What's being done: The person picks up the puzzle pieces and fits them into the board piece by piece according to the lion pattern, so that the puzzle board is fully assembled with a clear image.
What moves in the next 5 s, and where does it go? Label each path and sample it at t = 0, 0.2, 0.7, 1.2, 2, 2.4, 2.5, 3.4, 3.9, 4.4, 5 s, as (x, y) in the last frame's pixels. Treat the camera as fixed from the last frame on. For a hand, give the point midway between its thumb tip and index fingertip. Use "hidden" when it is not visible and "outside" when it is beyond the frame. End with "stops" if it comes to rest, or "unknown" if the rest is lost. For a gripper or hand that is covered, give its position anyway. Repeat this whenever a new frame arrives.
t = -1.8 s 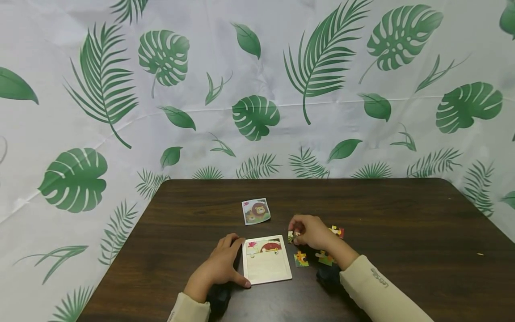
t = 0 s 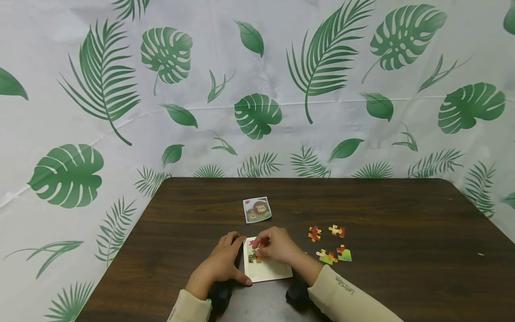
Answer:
right hand: (258, 251) (259, 251) (259, 253) (259, 253) (256, 252) (266, 236) (277, 228) (316, 229) (316, 232) (315, 232) (313, 228)

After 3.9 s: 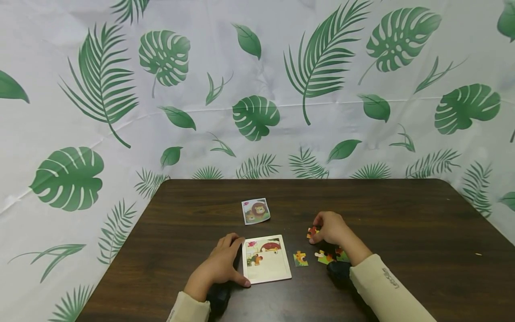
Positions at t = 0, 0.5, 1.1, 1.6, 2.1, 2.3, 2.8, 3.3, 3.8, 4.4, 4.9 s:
red and orange lion mane puzzle piece: (312, 233) (312, 231) (310, 230) (300, 232) (284, 238) (275, 245) (264, 256) stops
right hand: (314, 233) (314, 233) (312, 229) (302, 228) (284, 235) (276, 240) (266, 249) stops

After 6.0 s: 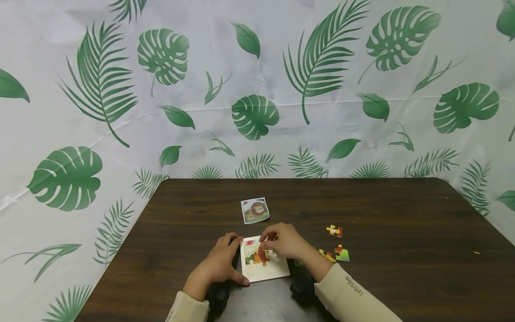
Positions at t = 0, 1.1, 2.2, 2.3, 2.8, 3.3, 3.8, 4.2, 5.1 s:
yellow and red lion face puzzle piece: hidden (334, 230) (333, 229) (333, 229) (333, 228) (330, 226) (317, 229) (300, 237) (285, 242)
right hand: (264, 243) (331, 218) (335, 229) (335, 230) (334, 228) (332, 226) (320, 228) (303, 234) (289, 239)

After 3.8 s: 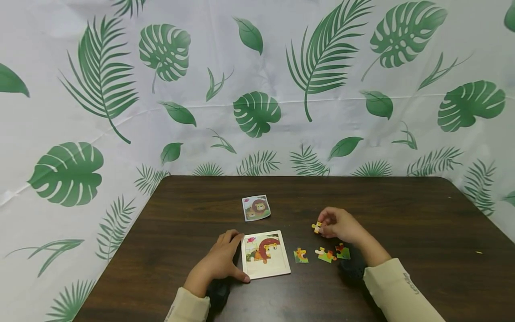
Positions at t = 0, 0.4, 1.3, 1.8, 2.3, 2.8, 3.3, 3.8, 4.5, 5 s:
yellow and red lion face puzzle piece: (319, 227) (301, 235) (286, 240) (279, 244) (274, 248) stops
right hand: (322, 226) (304, 233) (290, 237) (282, 242) (277, 246) stops

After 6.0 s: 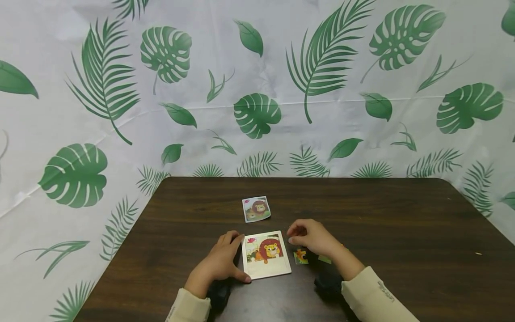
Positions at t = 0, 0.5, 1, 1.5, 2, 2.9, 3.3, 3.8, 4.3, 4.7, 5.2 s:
orange and green corner puzzle piece: (301, 257) (301, 257) (300, 256) (300, 256) (300, 254) (295, 251) (286, 249) (270, 253) (260, 257) (255, 260) (252, 263)
right hand: (291, 238) (301, 248) (303, 254) (302, 255) (302, 253) (296, 246) (287, 244) (269, 249) (260, 253) (256, 256) (255, 259)

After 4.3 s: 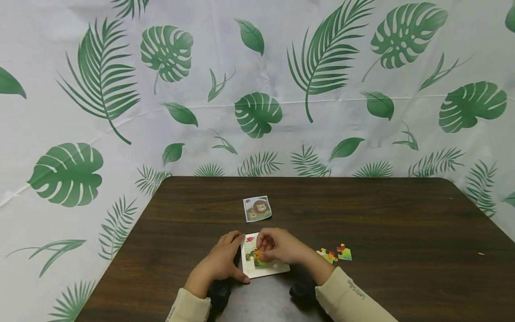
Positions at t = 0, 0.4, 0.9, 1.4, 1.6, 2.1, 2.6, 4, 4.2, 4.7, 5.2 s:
orange and green corner puzzle piece: (261, 258) (256, 260) (253, 263) stops
right hand: (261, 253) (257, 256) (256, 259) (256, 259) (256, 260) (257, 261) (260, 253) (256, 257) (256, 258) (257, 257) (284, 239)

